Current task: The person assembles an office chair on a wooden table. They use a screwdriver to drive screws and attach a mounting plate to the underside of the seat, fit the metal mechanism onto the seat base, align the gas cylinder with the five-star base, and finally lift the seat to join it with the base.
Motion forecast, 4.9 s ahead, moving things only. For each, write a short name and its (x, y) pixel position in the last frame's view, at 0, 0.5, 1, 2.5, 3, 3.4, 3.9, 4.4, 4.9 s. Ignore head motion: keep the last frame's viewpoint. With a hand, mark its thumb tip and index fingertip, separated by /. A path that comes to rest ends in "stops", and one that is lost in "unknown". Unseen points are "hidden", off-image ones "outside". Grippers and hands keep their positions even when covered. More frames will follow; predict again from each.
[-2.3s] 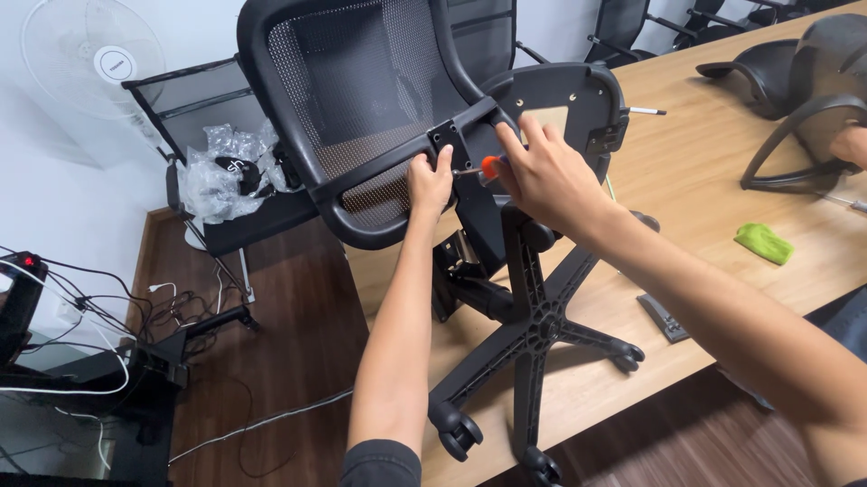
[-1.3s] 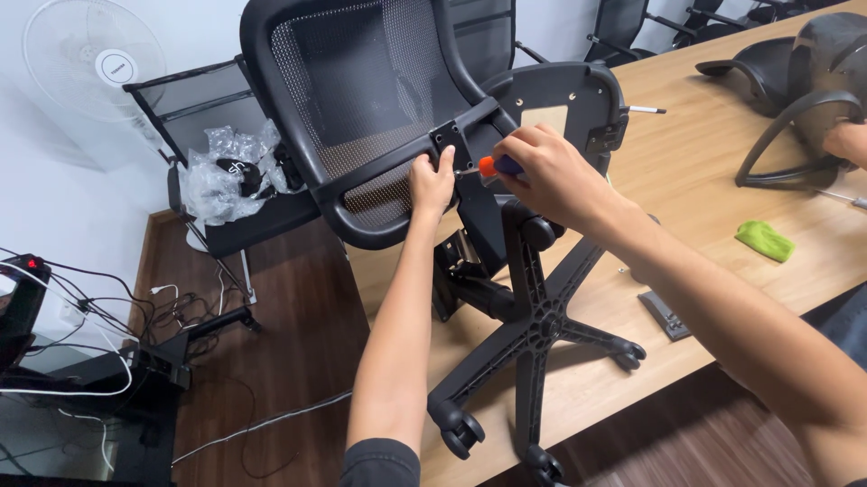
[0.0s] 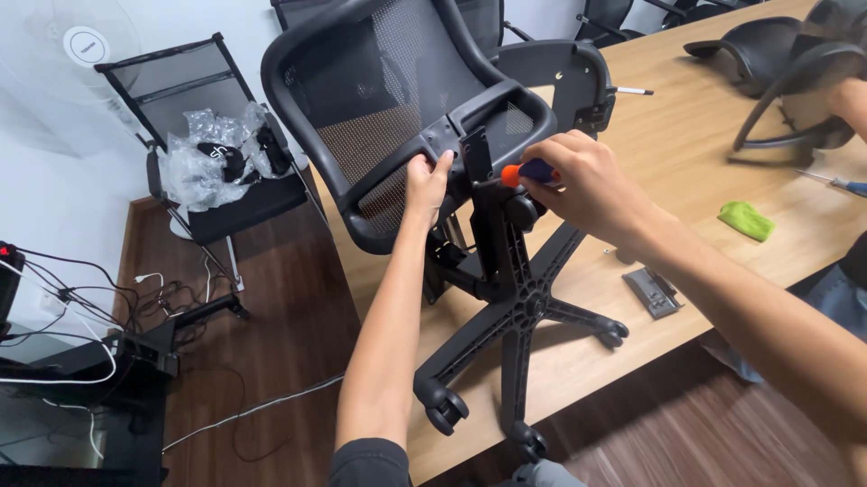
orange and blue screwdriver: (513, 174) (499, 182) (493, 177) (415, 153) (386, 181) (395, 202) stops
black mesh chair backrest: (396, 108) (366, 127) (373, 133) (376, 133) (361, 160) (371, 181) stops
left hand: (450, 150)/(451, 154) (429, 167)/(430, 169) (435, 176)/(434, 179) (410, 173)/(410, 179) (378, 197)/(378, 211) (386, 210)/(380, 222) (387, 215)/(381, 227) (390, 222)/(374, 227) (400, 249)/(370, 218)
right hand: (525, 185)/(528, 161) (503, 186)/(505, 166) (491, 183)/(510, 161) (426, 167)/(421, 165) (393, 197)/(391, 192) (398, 221)/(395, 213) (398, 225)/(394, 215) (399, 227)/(399, 214) (399, 222)/(400, 209)

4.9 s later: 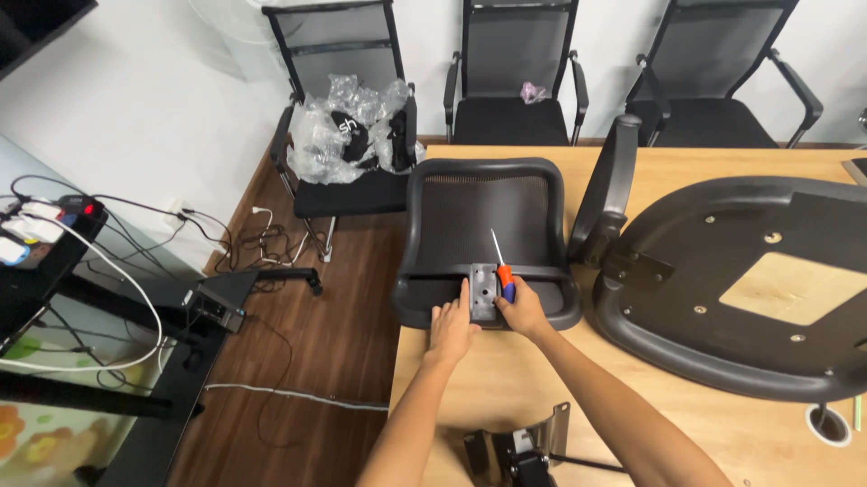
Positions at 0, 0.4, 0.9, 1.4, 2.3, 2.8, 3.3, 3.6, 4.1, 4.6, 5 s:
orange and blue screwdriver: (505, 276) (498, 279) (499, 276) (501, 285) (738, 410) (775, 468) (659, 430) (626, 401) (603, 451) outside outside
left hand: (478, 331)/(463, 279) (476, 320)/(463, 272) (479, 311)/(467, 274) (486, 301)/(483, 286) outside (661, 470)/(658, 454) (615, 355)/(615, 362) (605, 356)/(601, 360) (607, 405)/(604, 390) outside/(642, 474) outside
right hand: (496, 297)/(506, 280) (494, 300)/(504, 278) (500, 298)/(506, 275) (503, 307)/(507, 283) (707, 443)/(714, 400) outside/(733, 459) (611, 461)/(628, 423) (596, 435)/(625, 398) outside/(631, 456) outside outside

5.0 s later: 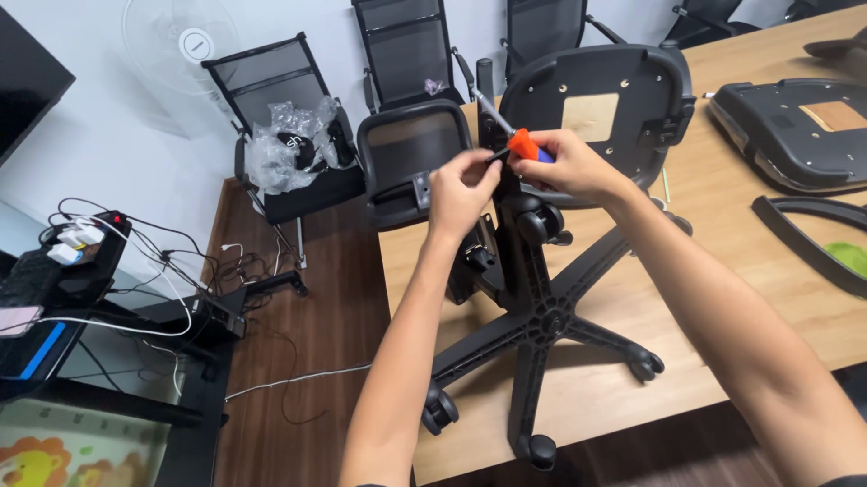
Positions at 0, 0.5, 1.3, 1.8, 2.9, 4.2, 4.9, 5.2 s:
orange and blue screwdriver: (522, 145) (660, 153) (711, 328) (708, 344) (536, 213) (424, 202) stops
black five-star chair base with cylinder and mechanism: (546, 314) (546, 314) (546, 314) (546, 314) hidden (507, 373) (515, 372) (517, 366)
left hand: (500, 166)/(493, 156) (621, 166)/(625, 153) (681, 340)/(684, 332) (674, 351)/(678, 342) unknown
right hand: (514, 171)/(513, 169) (636, 174)/(633, 169) (705, 343)/(706, 343) (702, 353)/(705, 354) (524, 227)/(524, 231) (412, 218)/(422, 205) (409, 216)/(418, 211) (411, 215)/(418, 210)

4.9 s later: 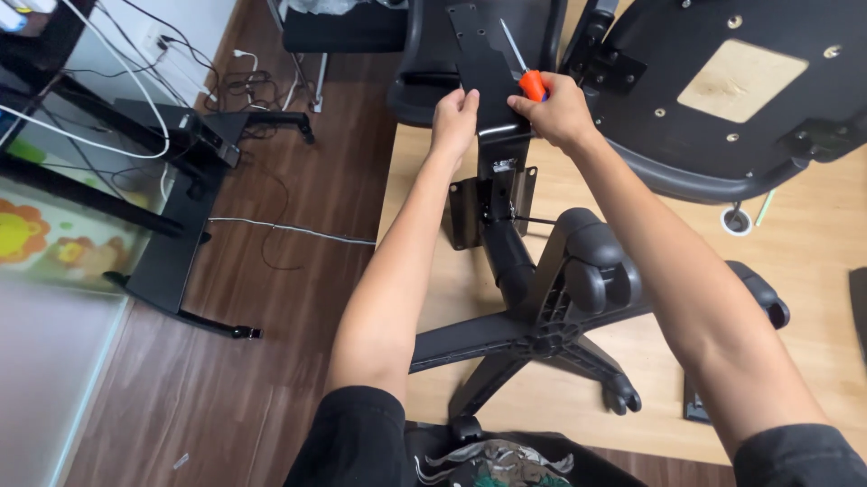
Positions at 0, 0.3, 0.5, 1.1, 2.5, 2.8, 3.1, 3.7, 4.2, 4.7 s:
orange and blue screwdriver: (532, 85) (535, 86) (539, 82) (526, 52) (396, 288) (398, 275) (402, 261) (424, 278) (445, 300) (489, 275)
black five-star chair base with cylinder and mechanism: (542, 325) (546, 319) (545, 316) (542, 326) (545, 360) (545, 374) (538, 388) (533, 399) (516, 400) (523, 403)
left hand: (476, 89)/(477, 106) (474, 83)/(477, 104) (477, 80)/(485, 99) (509, 45)/(531, 45) (399, 266)/(403, 288) (391, 249)/(403, 278) (399, 235)/(412, 269) (421, 243)/(428, 285) (449, 260)/(448, 298) (516, 268)/(511, 271)
right hand: (508, 100)/(522, 97) (510, 99)/(522, 95) (515, 95)/(526, 96) (517, 67)/(503, 74) (666, 169)/(612, 204) (718, 188)/(652, 214) (762, 225)/(696, 239) (799, 294)/(723, 295) (786, 375)/(714, 379) (624, 293)/(611, 308)

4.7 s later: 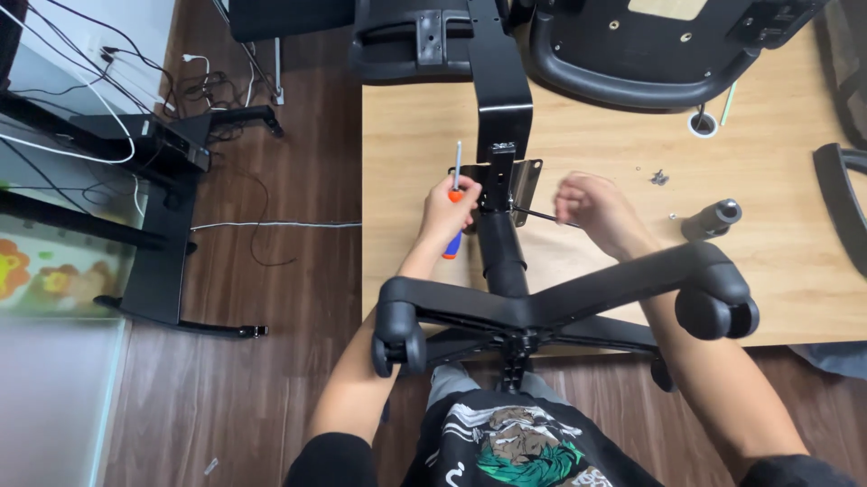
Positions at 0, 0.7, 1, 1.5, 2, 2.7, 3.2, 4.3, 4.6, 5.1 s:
orange and blue screwdriver: (455, 199) (467, 209) (466, 207) (475, 156) (482, 152) (485, 154) (518, 174) (682, 171) (700, 235) (703, 285)
left hand: (477, 185)/(475, 191) (483, 203)/(479, 194) (483, 202)/(478, 194) (507, 151)/(482, 121) (516, 146)/(496, 133) (518, 144)/(498, 132) (544, 159)/(540, 153) (713, 173)/(707, 177) (721, 243)/(719, 243) (721, 293)/(725, 291)
right hand: (576, 179)/(567, 197) (514, 201)/(509, 197) (511, 204)/(508, 197) (515, 207)/(512, 199) (518, 204)/(516, 205) (524, 205)/(521, 209) (552, 164)/(549, 166) (716, 181)/(707, 184) (732, 244)/(725, 250) (736, 295)/(734, 298)

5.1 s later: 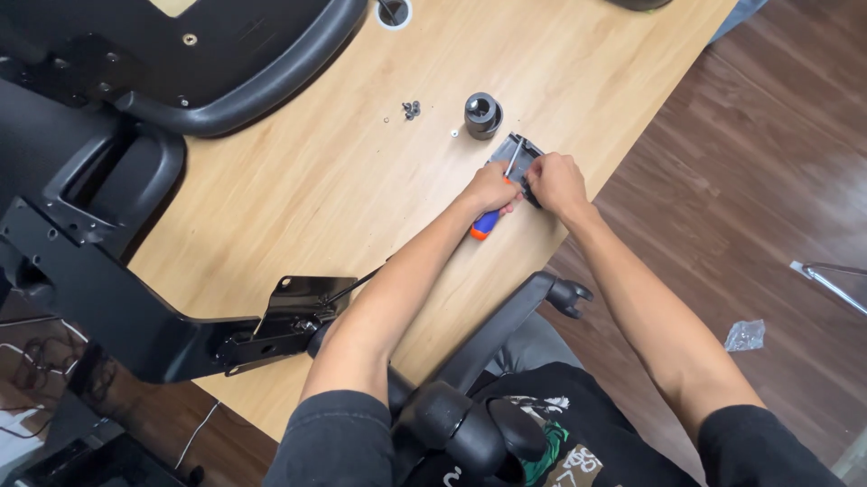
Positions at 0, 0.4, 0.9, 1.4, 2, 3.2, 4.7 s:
orange and blue screwdriver: (500, 187) (493, 166) (230, 143) (134, 359) (243, 351) (250, 359) hidden
black five-star chair base with cylinder and mechanism: (413, 399) (413, 399) (413, 399) (413, 399) (413, 399) (413, 399) (342, 438)
left hand: (517, 187)/(522, 170) (511, 155)/(513, 147) (192, 91)/(239, 103) (96, 346)/(135, 335) (256, 332)/(249, 328) (246, 337)/(249, 335) (210, 338)/(193, 346)
right hand: (530, 174)/(532, 173) (522, 138)/(522, 136) (243, 152)/(231, 137) (189, 342)/(188, 335) (275, 303)/(281, 301) (255, 288)/(256, 285) (118, 352)/(115, 344)

